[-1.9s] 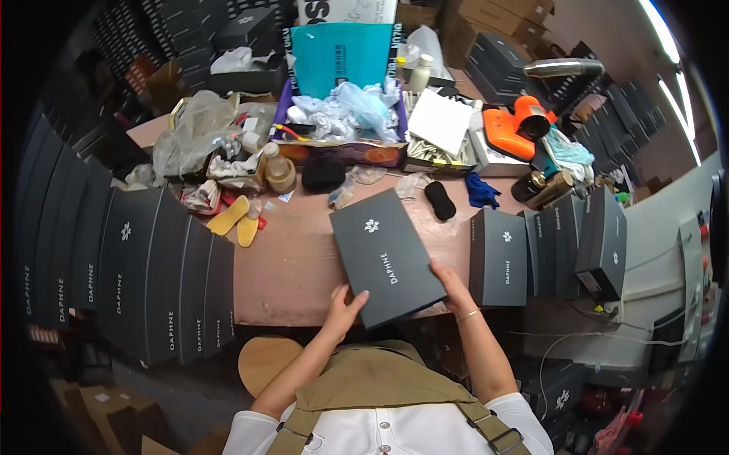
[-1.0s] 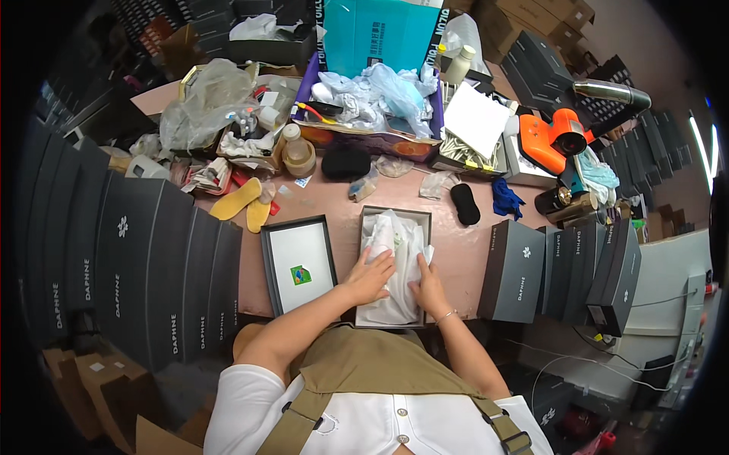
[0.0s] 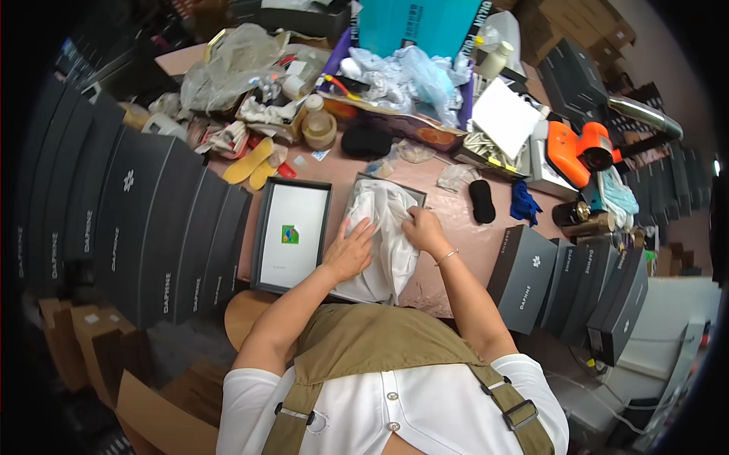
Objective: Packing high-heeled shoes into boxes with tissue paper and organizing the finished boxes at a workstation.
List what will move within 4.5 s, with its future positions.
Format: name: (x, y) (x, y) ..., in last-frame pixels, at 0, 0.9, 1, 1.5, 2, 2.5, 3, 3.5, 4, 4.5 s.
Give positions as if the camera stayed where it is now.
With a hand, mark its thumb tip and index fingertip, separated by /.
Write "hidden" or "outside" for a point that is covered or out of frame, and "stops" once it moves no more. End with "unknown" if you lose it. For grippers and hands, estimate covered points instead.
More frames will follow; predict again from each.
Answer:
pink glitter high-heeled shoe: hidden (347, 160) (356, 172) (435, 263) (362, 249) (342, 250) (356, 257) (357, 251) (354, 280) (358, 293)
white shoe dust bag: (393, 239) (362, 208) (364, 230) (339, 245) (289, 219) stops
white oval toe insert: hidden hidden hidden (404, 256) (357, 226) (334, 232) (348, 236) (378, 218) stops
crumpled white tissue wad: hidden hidden hidden hidden (356, 236) (389, 216) stops
left hand: (371, 258)/(368, 244) (341, 226)/(370, 221) (344, 241)/(361, 229) (281, 235)/(284, 222) (331, 233)/(378, 238) (311, 232)/(351, 240) (324, 239)/(363, 245) (333, 238)/(356, 227) (337, 210)/(343, 207) (336, 215)/(346, 207)
right hand: (405, 223)/(407, 214) (368, 287)/(374, 279) (372, 314)/(370, 304) (479, 258)/(472, 247) (388, 310)/(393, 281) (399, 235)/(405, 222) (364, 256)/(365, 252) (330, 229)/(336, 219) (323, 242)/(325, 254) (326, 274)/(335, 254)

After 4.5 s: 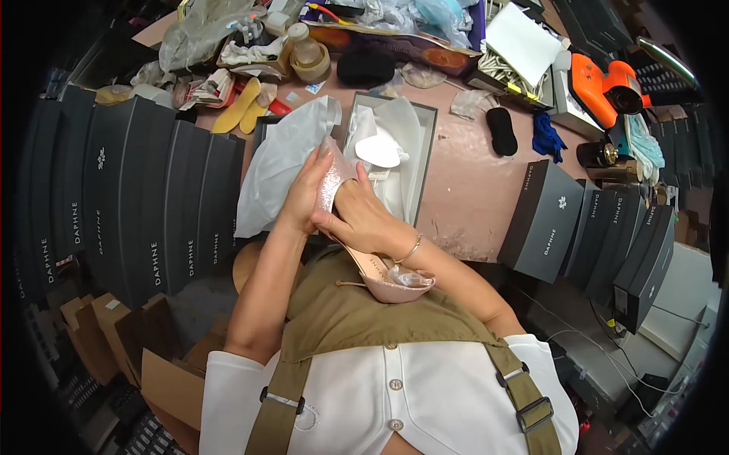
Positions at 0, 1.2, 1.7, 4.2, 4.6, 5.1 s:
pink glitter high-heeled shoe: (359, 239) (331, 184) (328, 189) (304, 235) (304, 186) (320, 193)
white oval toe insert: (377, 151) (347, 191) (395, 164) (394, 150) (335, 177) (328, 181)
left hand: (326, 151)/(339, 141) (316, 181)/(344, 172) (309, 180)/(341, 174) (291, 138)/(319, 136) (289, 187)/(325, 175) (330, 200)/(340, 194)
right hand: (319, 221)/(331, 196) (357, 207)/(363, 203) (344, 176)/(353, 170) (411, 164)/(409, 152) (376, 210)/(366, 190) (397, 143)/(400, 130)

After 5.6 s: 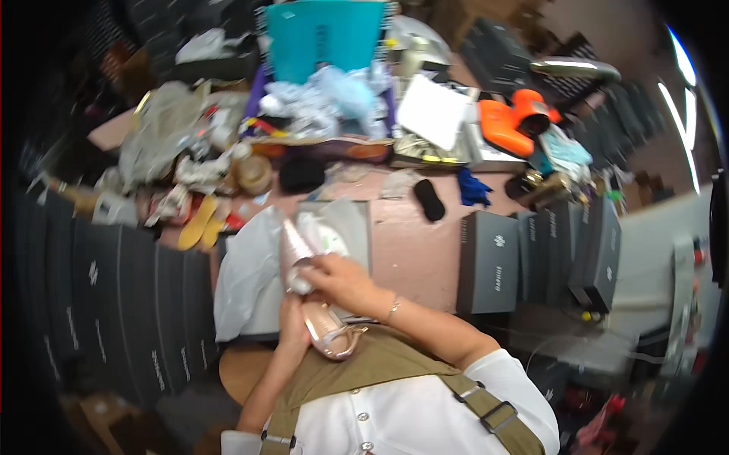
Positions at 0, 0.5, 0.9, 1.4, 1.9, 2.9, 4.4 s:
pink glitter high-heeled shoe: (312, 298) (312, 305) (294, 323) (245, 266) stops
pink glitter high-heeled shoe: hidden hidden hidden hidden (333, 236) (311, 275) (304, 279)
white shoe dust bag: (322, 239) (322, 239) (322, 239) (323, 263) (283, 288) (336, 249) (336, 249)
crumpled white tissue wad: (300, 280) (304, 282) (282, 303) hidden hidden (258, 264) (258, 264)
white oval toe insert: hidden hidden hidden hidden hidden (312, 237) (338, 233)
left hand: (298, 284)/(308, 277) (287, 291)/(318, 296) (278, 305)/(294, 300) (288, 273)/(259, 247) (216, 268)/(239, 253) (276, 262)/(321, 256) (271, 273)/(307, 264)
right hand: (313, 294)/(301, 273) (314, 292)/(309, 284) (286, 297)/(273, 258) (323, 288)/(334, 285) (290, 362)/(271, 338) (357, 297)/(355, 266) (308, 311)/(293, 280)

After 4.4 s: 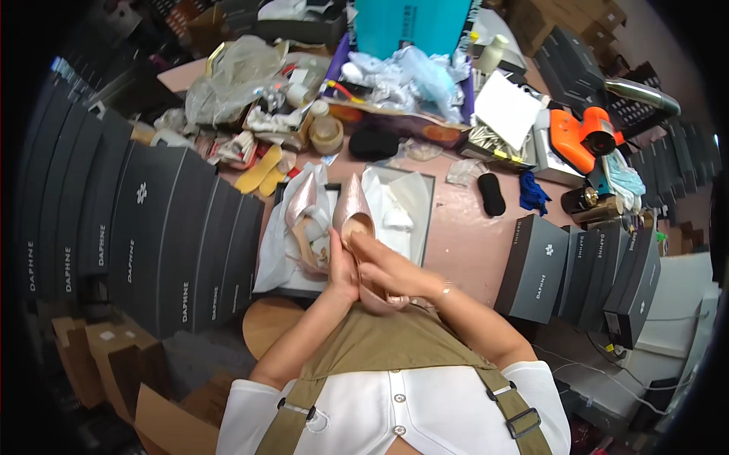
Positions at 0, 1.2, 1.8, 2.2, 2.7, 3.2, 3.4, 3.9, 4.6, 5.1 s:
pink glitter high-heeled shoe: (361, 241) (398, 253) (392, 269) (388, 274) (360, 297) (386, 268) (364, 245) (384, 224) (347, 279) (357, 251)
white oval toe insert: (398, 218) (398, 218) (398, 218) (398, 218) (398, 218) (398, 218) (398, 218) (419, 187) (345, 257) (354, 234)
left hand: (330, 229)/(367, 228) (384, 223)/(378, 185) (357, 231)/(354, 209) (367, 198)/(377, 202) (324, 227)/(333, 227) (351, 232)/(385, 238) (331, 211)/(372, 218) (335, 195)/(370, 191) (349, 265)/(362, 263) (350, 234)/(366, 240)
right hand: (361, 271)/(352, 238) (443, 230)/(416, 203) (407, 261)/(381, 213) (414, 275)/(397, 251) (330, 263)/(328, 243) (369, 269)/(362, 255) (398, 232)/(393, 228) (422, 190)/(418, 168) (408, 211)/(412, 204) (406, 208)/(400, 193)

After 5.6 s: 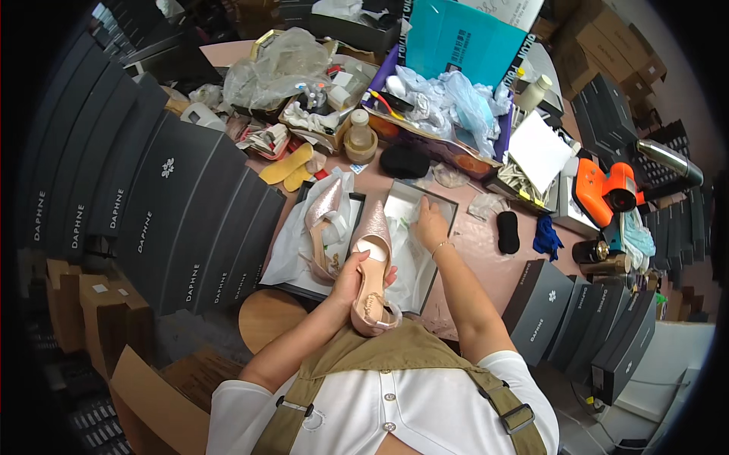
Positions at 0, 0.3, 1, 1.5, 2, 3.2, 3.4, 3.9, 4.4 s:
pink glitter high-heeled shoe: (320, 227) (320, 227) (320, 227) (324, 232) (335, 236) (375, 242) (378, 234) (390, 220) (376, 281)
pink glitter high-heeled shoe: (371, 267) (372, 263) (400, 291) (396, 259) (397, 260) (423, 247) (425, 239) (431, 226) (465, 283)
crumpled white tissue wad: (417, 212) (413, 217) (401, 232) (393, 241) (397, 246) hidden hidden hidden hidden
left hand: (364, 250)/(383, 253) (359, 241)/(388, 245) (393, 258)/(415, 271) (317, 245)/(302, 223) (329, 256)/(342, 242) (368, 247)/(383, 243) (369, 222)/(391, 228) (379, 209)/(399, 218) (368, 301)/(366, 290)
right hand: (418, 221)/(423, 202) (415, 230)/(417, 206) (398, 266)/(421, 213) (399, 257)/(389, 240) (402, 277)/(393, 270) (432, 248)/(415, 251) (442, 222)/(418, 233) (445, 216)/(425, 219) (468, 266)/(471, 244)

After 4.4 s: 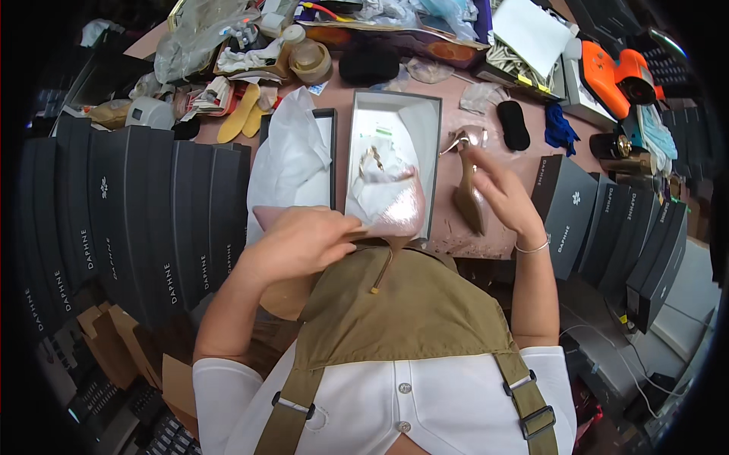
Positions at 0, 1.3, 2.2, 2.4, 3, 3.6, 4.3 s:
pink glitter high-heeled shoe: (353, 222) (376, 322) (399, 400) (404, 407) (447, 386) (455, 236) (470, 206)
white shoe dust bag: (287, 159) (323, 275) (426, 337) (431, 346) (419, 344) (435, 219) (466, 174)
left hand: (351, 248)/(347, 234) (308, 286)/(307, 278) (381, 364)/(402, 349) (385, 370)/(407, 355) (381, 353)/(375, 342) (440, 319)/(464, 315) (455, 289)/(449, 239)
right hand: (471, 178)/(471, 148) (408, 345)/(376, 295) (425, 430)/(422, 420) (426, 423)/(433, 407) (472, 386)/(454, 342) (422, 273)/(431, 239) (449, 237)/(460, 197)

